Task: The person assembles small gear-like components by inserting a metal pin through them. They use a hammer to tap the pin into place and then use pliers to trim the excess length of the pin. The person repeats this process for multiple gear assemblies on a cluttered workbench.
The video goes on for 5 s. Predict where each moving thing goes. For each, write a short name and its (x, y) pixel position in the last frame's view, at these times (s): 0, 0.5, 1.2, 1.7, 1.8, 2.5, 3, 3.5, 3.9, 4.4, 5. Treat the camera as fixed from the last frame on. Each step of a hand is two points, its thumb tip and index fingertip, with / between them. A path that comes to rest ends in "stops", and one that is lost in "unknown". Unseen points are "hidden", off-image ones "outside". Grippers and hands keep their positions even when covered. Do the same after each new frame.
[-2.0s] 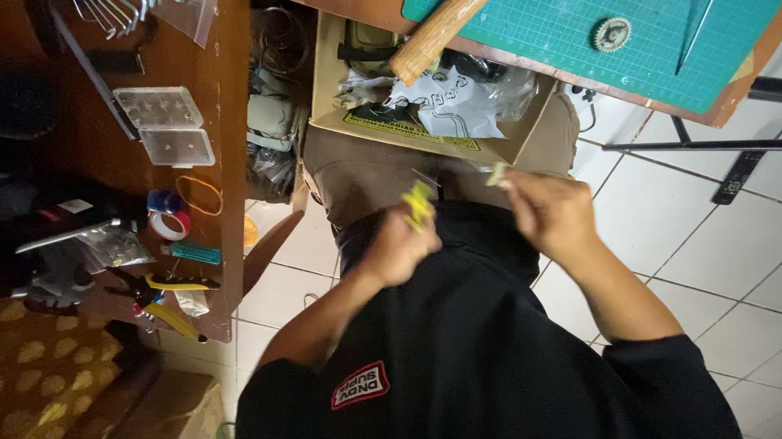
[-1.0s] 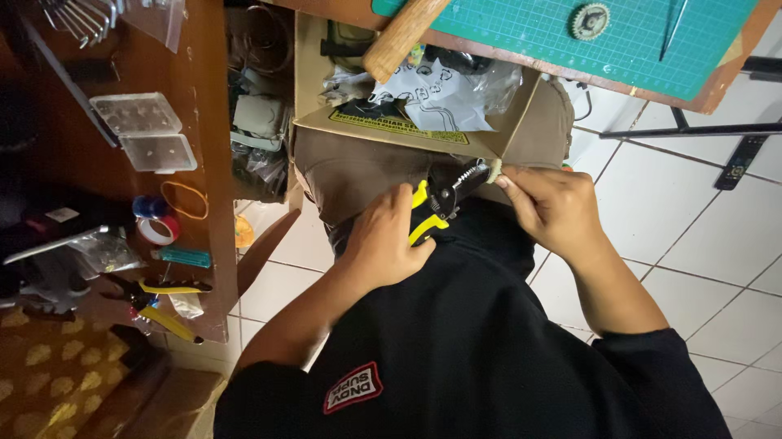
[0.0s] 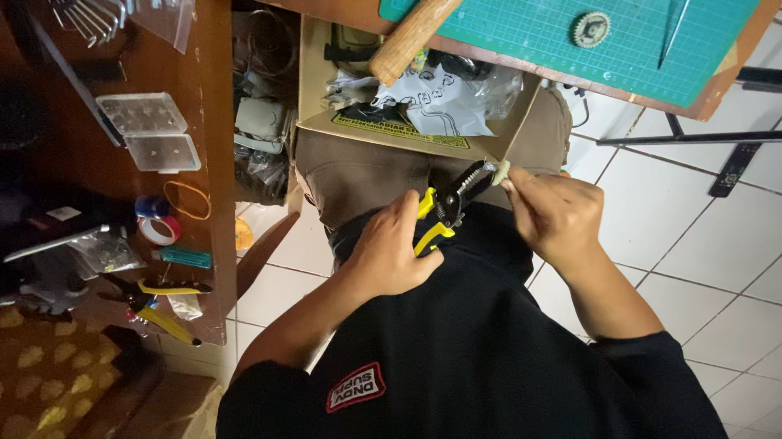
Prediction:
yellow-handled wire stripper pliers: (446, 210) (454, 217) (459, 212) (466, 213) (468, 214) (468, 215) (467, 210) (470, 206) (466, 196) (459, 196) (453, 195)
small gear on a metal pin: (500, 173) (503, 178) (492, 194) (497, 193) (499, 192) (495, 191) (496, 193) (497, 190) (490, 188) (483, 187) (477, 179)
left hand: (437, 250)/(419, 201) (446, 259)/(447, 224) (445, 262)/(435, 189) (461, 266)/(456, 216) (462, 263)/(458, 213) (466, 266)/(456, 198) (476, 258)/(461, 201) (478, 253)/(468, 200) (477, 250)/(462, 197) (468, 247)/(452, 192) (459, 246)/(454, 195)
right hand: (507, 179)/(509, 172) (511, 183)/(508, 173) (499, 204)/(504, 194) (504, 206)/(511, 193) (504, 204)/(510, 191) (499, 201)/(509, 192) (496, 196)/(503, 190) (504, 187)/(501, 182) (496, 184)/(494, 177) (489, 186)/(486, 179) (485, 181)/(482, 176)

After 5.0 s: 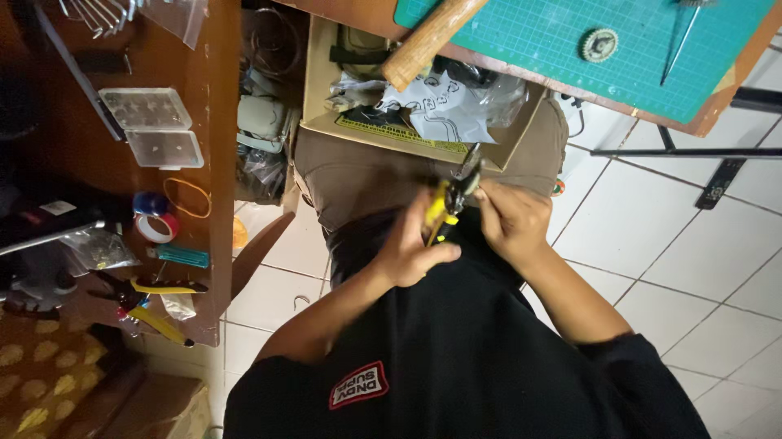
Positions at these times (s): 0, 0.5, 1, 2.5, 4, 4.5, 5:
yellow-handled wire stripper pliers: (450, 200) (452, 198) (420, 198) (437, 209) (439, 211) (422, 216) (446, 209)
small gear on a metal pin: (473, 185) (474, 186) (478, 179) (490, 173) (488, 180) (495, 179) (488, 186)
left hand: (454, 251)/(450, 200) (458, 247)/(446, 198) (436, 238)/(426, 204) (429, 245)/(411, 199) (429, 248)/(414, 209) (433, 253)/(432, 239) (441, 252)/(430, 211)
right hand: (481, 188)/(479, 183) (480, 190)/(478, 184) (488, 185)/(486, 180) (497, 181)/(500, 174) (495, 184)/(497, 178) (503, 184)/(501, 174) (495, 191)/(496, 185)

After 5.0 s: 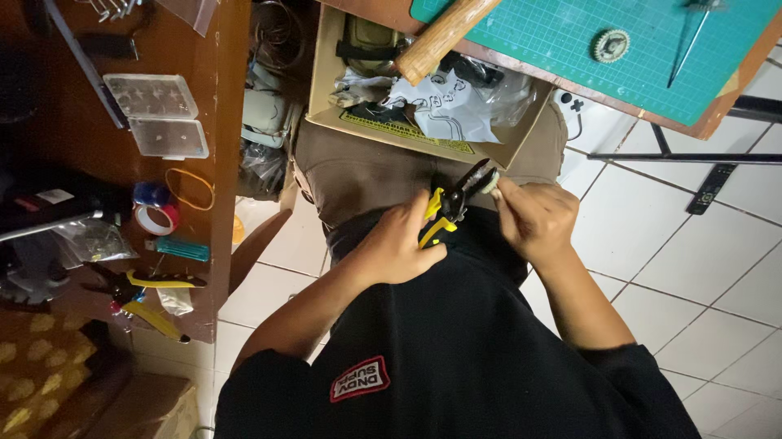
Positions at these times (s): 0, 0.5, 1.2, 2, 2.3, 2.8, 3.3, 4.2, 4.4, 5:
yellow-handled wire stripper pliers: (448, 205) (452, 205) (448, 203) (451, 205) (452, 208) (450, 202) (443, 228) (451, 208) stops
left hand: (442, 248)/(432, 207) (453, 247)/(446, 225) (444, 245)/(428, 196) (445, 239)/(431, 202) (447, 249)/(439, 222) (447, 240)/(427, 195) (442, 265)/(442, 249) (446, 243)/(430, 205) (445, 241)/(432, 204) (445, 244)/(422, 194)

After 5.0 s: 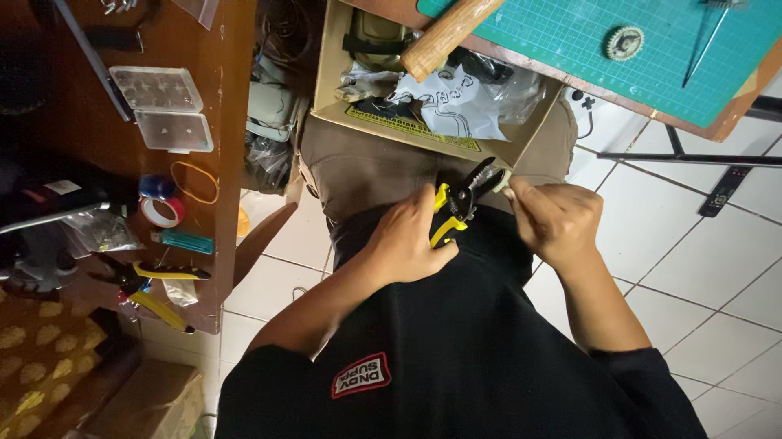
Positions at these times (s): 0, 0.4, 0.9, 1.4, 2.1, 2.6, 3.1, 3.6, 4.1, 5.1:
yellow-handled wire stripper pliers: (458, 204) (461, 202) (466, 203) (464, 206) (462, 200) (423, 200) (470, 194) (470, 193) (472, 195) (479, 192)
small gear on a metal pin: (502, 182) (503, 181) (508, 182) (503, 181) (502, 180) (527, 176) (502, 181) (500, 180) (502, 181) (507, 187)
left hand: (452, 242)/(430, 191) (456, 243)/(434, 188) (461, 240)/(441, 188) (462, 249)/(451, 205) (459, 234)/(443, 197) (439, 233)/(439, 208) (468, 236)/(448, 188) (471, 233)/(450, 189) (477, 232)/(454, 192) (483, 235)/(459, 186)
right hand: (509, 186)/(512, 181) (512, 188)/(514, 180) (514, 188)/(514, 181) (513, 189)/(511, 182) (510, 189)/(508, 182) (531, 181)/(528, 174) (512, 187)/(513, 179) stops

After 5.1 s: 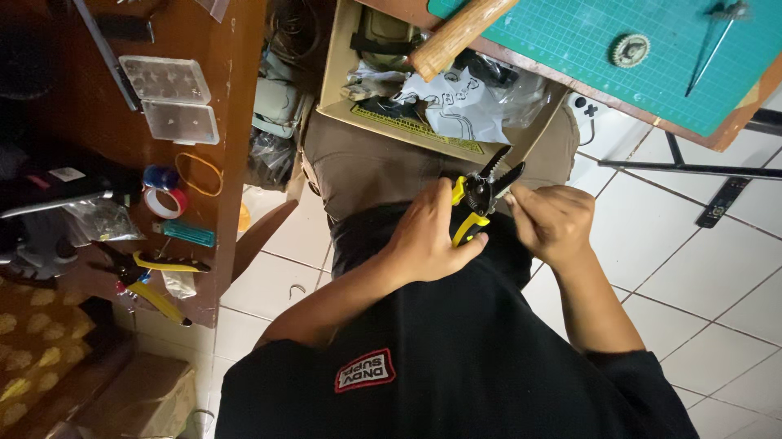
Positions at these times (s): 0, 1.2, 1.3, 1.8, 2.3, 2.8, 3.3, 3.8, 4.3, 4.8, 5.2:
yellow-handled wire stripper pliers: (477, 196) (451, 195) (446, 188) (449, 182) (457, 176) (412, 183) (448, 229) (454, 260) (462, 261) (431, 257) (230, 250)
small gear on a metal pin: (505, 191) (492, 192) (506, 191) (512, 176) (523, 136) (518, 132) (493, 197) (489, 229) (501, 240) (509, 217) (504, 178)
left hand: (481, 238)/(458, 190) (462, 242)/(466, 220) (455, 227)/(453, 204) (463, 217)/(450, 175) (459, 206)/(428, 151) (414, 209)/(401, 171) (443, 266)/(429, 193) (453, 291)/(435, 230) (461, 290)/(448, 245) (452, 279)/(433, 230) (276, 245)/(198, 233)
right hand: (511, 193)/(511, 186) (505, 200)/(503, 190) (510, 197)/(508, 188) (524, 182)/(507, 203) (472, 168)/(510, 154) (502, 148)/(512, 131) (500, 203)/(494, 202) (498, 243)/(498, 233) (500, 242)/(506, 239) (498, 229)/(494, 203) (500, 187)/(504, 172)

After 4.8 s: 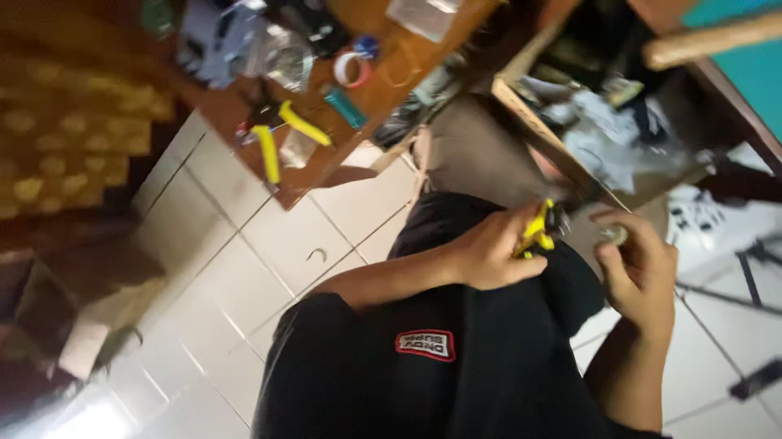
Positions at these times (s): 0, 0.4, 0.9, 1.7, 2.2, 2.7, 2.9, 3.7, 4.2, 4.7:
yellow-handled wire stripper pliers: (542, 227) (372, 142) (306, 116) (327, 133) stops
small gear on a metal pin: (613, 234) (616, 205) (652, 198) (759, 233) outside outside outside (777, 248) (781, 212) (659, 93)
claw hammer with wooden handle: (715, 39) (715, 39) (715, 39) (715, 39) outside outside outside (711, 132) (575, 160) (452, 148)
left hand: (540, 262)/(543, 213) (390, 168)/(346, 119) (333, 137)/(279, 93) (611, 109)/(624, 46) outside outside outside (643, 179)/(636, 168) (539, 201)/(536, 188) (436, 197)/(435, 184)
right hand: (599, 239)/(603, 219) (610, 211)/(618, 200) (648, 210)/(654, 186) (751, 244)/(777, 226) (778, 241)/outside outside outside outside/(781, 243) outside (649, 103)/(681, 84)

